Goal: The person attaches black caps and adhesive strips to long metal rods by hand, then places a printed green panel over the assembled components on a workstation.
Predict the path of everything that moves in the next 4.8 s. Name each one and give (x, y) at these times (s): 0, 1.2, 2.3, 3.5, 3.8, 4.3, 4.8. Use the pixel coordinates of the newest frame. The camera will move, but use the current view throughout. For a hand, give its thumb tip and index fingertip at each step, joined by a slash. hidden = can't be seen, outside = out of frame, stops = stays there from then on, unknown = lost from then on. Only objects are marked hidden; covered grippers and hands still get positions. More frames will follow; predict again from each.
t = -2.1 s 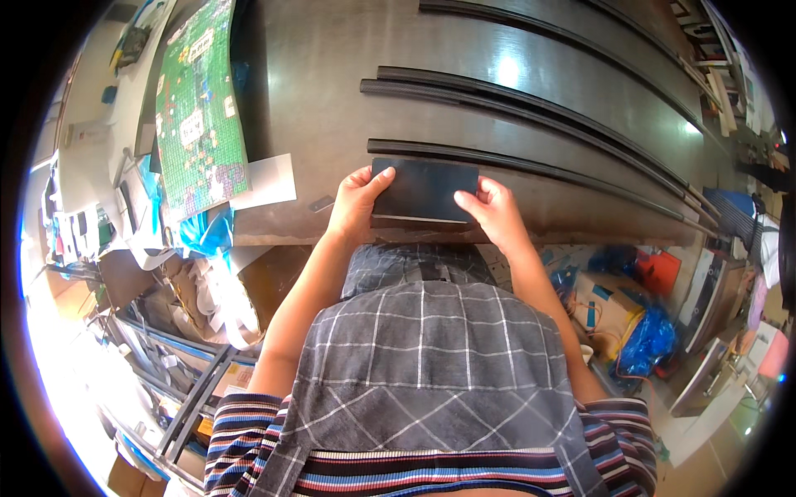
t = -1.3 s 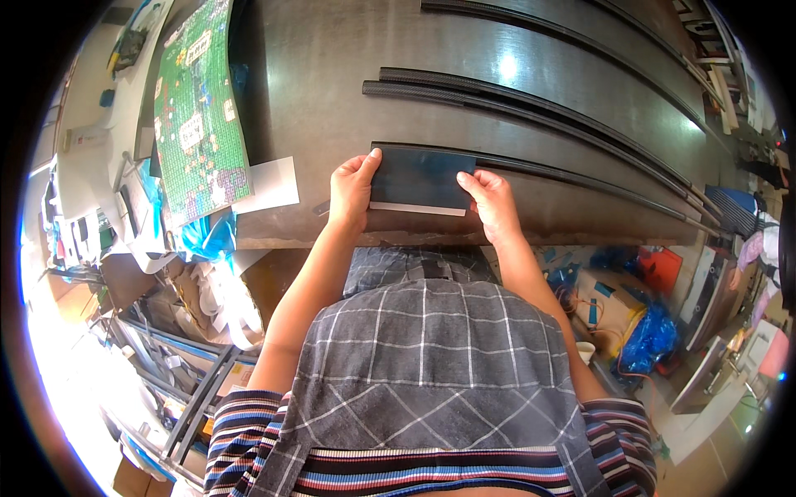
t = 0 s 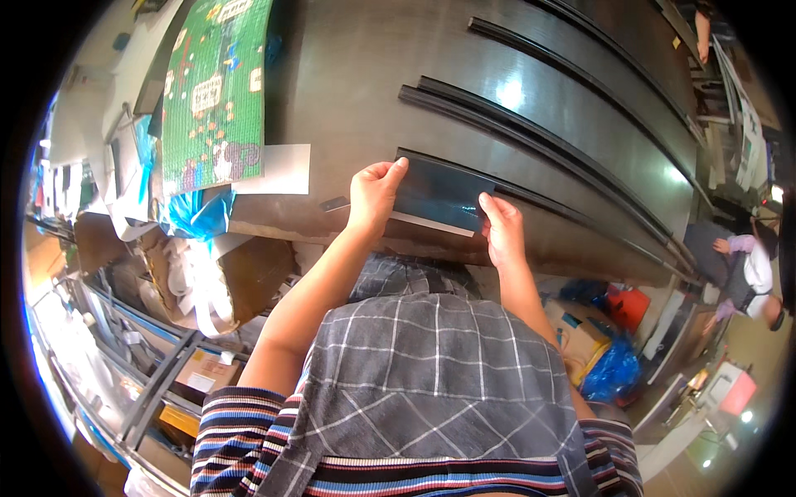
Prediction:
white backing paper: (432, 225) (432, 225) (432, 225) (440, 261) (204, 294) hidden hidden
small razor blade: (335, 204) (335, 204) (335, 204) (335, 204) (389, 207) (474, 214) (492, 185)
left hand: (404, 159)/(407, 171) (396, 156)/(398, 170) (496, 149)/(492, 101) (455, 264)/(464, 231) (193, 279)/(175, 263) (444, 201)/(442, 149) (429, 196)/(425, 145)
right hand: (482, 196)/(480, 208) (475, 192)/(469, 205) (471, 184)/(465, 198) (447, 263)/(439, 262) (343, 200)/(340, 193) (476, 224)/(479, 219) (496, 196)/(502, 189)

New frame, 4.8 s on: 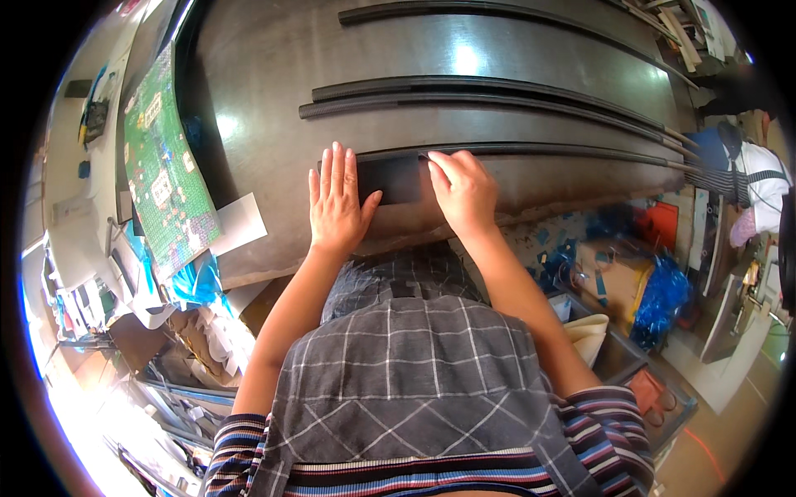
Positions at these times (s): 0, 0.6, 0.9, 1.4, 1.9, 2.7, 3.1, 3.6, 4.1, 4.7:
black adhesive sheet: (387, 178) (387, 178) (387, 178) (387, 178) (387, 178) (387, 178) (387, 178) (387, 178) (387, 178) (378, 203)
small razor blade: (424, 158) hidden hidden hidden hidden hidden (333, 241) (295, 252) stops
blue protective film: hidden hidden hidden hidden hidden (399, 185) (251, 258) (168, 268) (204, 273) (292, 283)
green printed panel: (167, 171) (167, 171) (167, 171) (167, 171) (167, 171) (167, 171) (167, 171) (167, 171) (172, 158) (272, 107)
long black rod: (510, 148) (510, 148) (510, 148) (510, 148) (510, 148) (510, 148) (510, 148) (524, 144) (541, 154) (560, 192)
left hand: (377, 194)/(348, 150) (378, 193)/(350, 150) (379, 186)/(362, 146) (379, 177)/(377, 145) (381, 173)/(384, 149) (384, 188)/(383, 184) (245, 284)/(243, 275) (157, 273)/(167, 268) (165, 247)/(171, 249) (273, 237)/(267, 224)
right hand: (434, 166)/(436, 157) (420, 176)/(419, 169) (423, 176)/(426, 175) (412, 198)/(408, 187) (423, 183)/(421, 174) (445, 215)/(443, 204) (348, 236)/(346, 223) (490, 156)/(479, 130) (491, 147)/(482, 137) (485, 210)/(492, 198)

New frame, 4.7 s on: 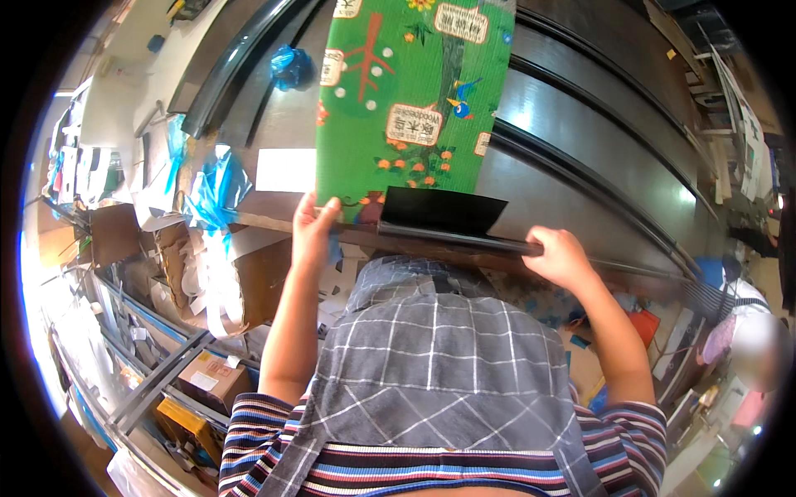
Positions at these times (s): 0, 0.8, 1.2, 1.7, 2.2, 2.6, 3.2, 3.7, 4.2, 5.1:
black adhesive sheet: (442, 212) (436, 182) (429, 168) (421, 185) (403, 176) (403, 176) (409, 182) (426, 175) (415, 153) (415, 153)
blue protective film: (333, 248) (349, 189) (362, 125) (354, 143) hidden hidden hidden hidden (490, 207) hidden
green printed panel: (410, 87) (422, 109) (422, 109) (422, 109) (414, 109) (392, 111) (252, 93) (220, 117) stops
long black rod: (591, 263) (566, 231) (564, 209) (554, 227) (553, 226) (553, 226) (552, 227) (573, 231) (579, 239) (556, 203)
left hand: (336, 198)/(334, 184) (405, 168)/(399, 155) (416, 107)/(406, 95) (354, 131)/(339, 124) (326, 141)/(306, 133) (323, 138)/(306, 139) (190, 146)/(183, 151) (375, 149)/(369, 134) (441, 166)/(441, 158) (383, 261)/(386, 257)
right hand: (528, 256)/(536, 248) (511, 190)/(546, 168) (519, 141)/(555, 126) (506, 181)/(539, 162) (408, 144)/(449, 112) (443, 160)/(480, 135) (537, 222)/(528, 215) (577, 223)/(611, 217) (654, 177)/(666, 169) (605, 221)/(623, 231)

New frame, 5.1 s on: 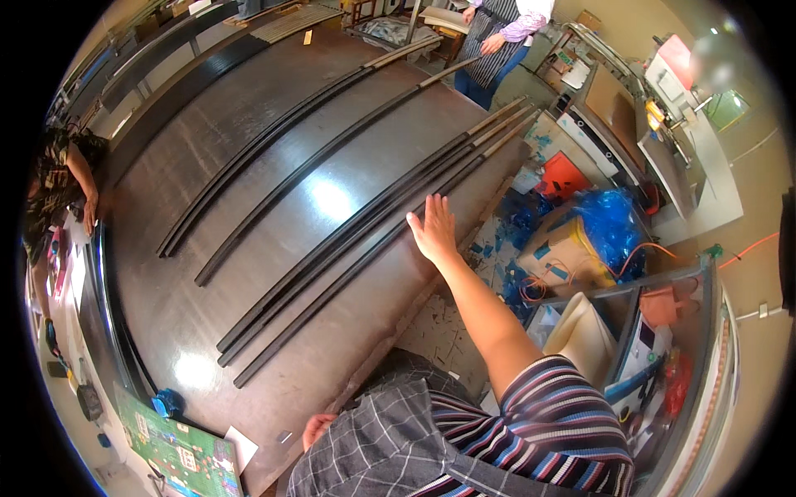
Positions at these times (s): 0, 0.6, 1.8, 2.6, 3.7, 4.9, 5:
long black rod: (379, 248) (359, 204) stops
long black rod: (267, 143) (267, 143) (267, 143) (267, 143) (290, 141) (414, 268) (424, 264)
left hand: (334, 426)/(334, 422) (350, 393)/(349, 400) (286, 272)/(259, 254) (178, 367)/(170, 383) (219, 226)/(206, 221) (331, 386)/(316, 382) (334, 377)/(319, 372)
right hand: (409, 215)/(432, 195) (415, 124)/(431, 110) (432, 186)/(447, 158) (347, 154)/(347, 131) (297, 149)/(303, 116) (490, 173)/(478, 190) (503, 175)/(490, 191)

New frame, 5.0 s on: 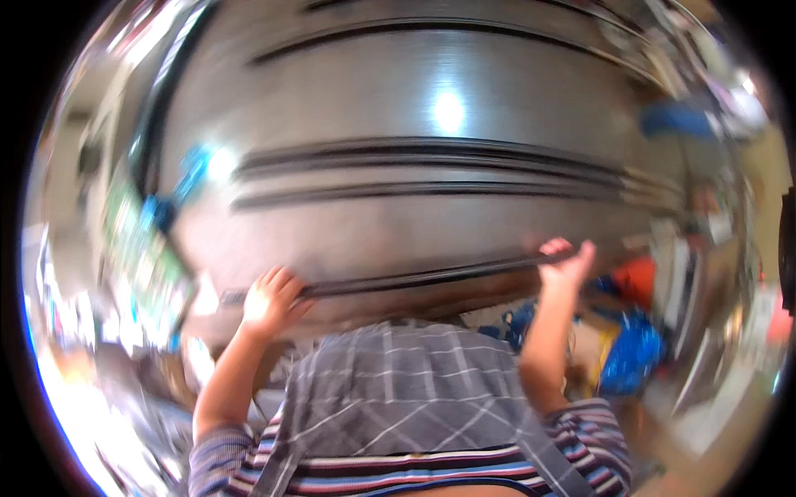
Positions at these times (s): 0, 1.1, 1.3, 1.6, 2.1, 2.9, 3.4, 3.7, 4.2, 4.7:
long black rod: (454, 273) (402, 289) stops
white backing paper: (205, 296) (205, 296) (193, 304) (224, 318) (330, 318) (331, 321) (329, 323) (328, 326) (322, 334) (330, 340)
left hand: (303, 310)/(292, 298) (235, 307)/(210, 290) (233, 310)/(207, 292) (229, 334)/(202, 318) (345, 339)/(353, 314) (358, 325)/(375, 310) (362, 327)/(371, 306) (360, 327)/(366, 310) (358, 323)/(362, 297) (339, 328)/(349, 300)
right hand: (583, 241)/(561, 245) (216, 274)/(222, 272) (212, 282)/(221, 285) (261, 295)/(275, 302) (382, 294)/(393, 286) (381, 296)/(387, 298) (386, 303)/(389, 301) (384, 287)/(388, 287) (370, 304)/(377, 299) (367, 322)/(369, 321)

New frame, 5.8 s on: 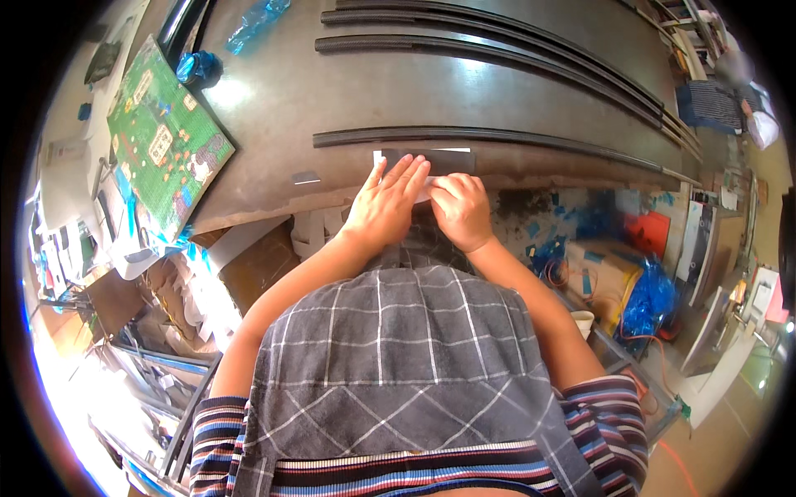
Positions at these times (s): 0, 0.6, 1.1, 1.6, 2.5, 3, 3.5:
black adhesive sheet: (438, 162) (424, 164) (394, 151) (381, 179) (372, 156) stops
left hand: (404, 207)/(422, 164) (411, 213)/(414, 175) (367, 191)/(372, 174) (327, 180)/(346, 162) (326, 137)/(339, 148) stops
right hand: (434, 195)/(432, 192) (466, 170)/(497, 132) (477, 110)/(506, 87) (408, 180)/(405, 172) (406, 146)/(405, 152) (407, 143)/(412, 158) (406, 144)/(410, 158)

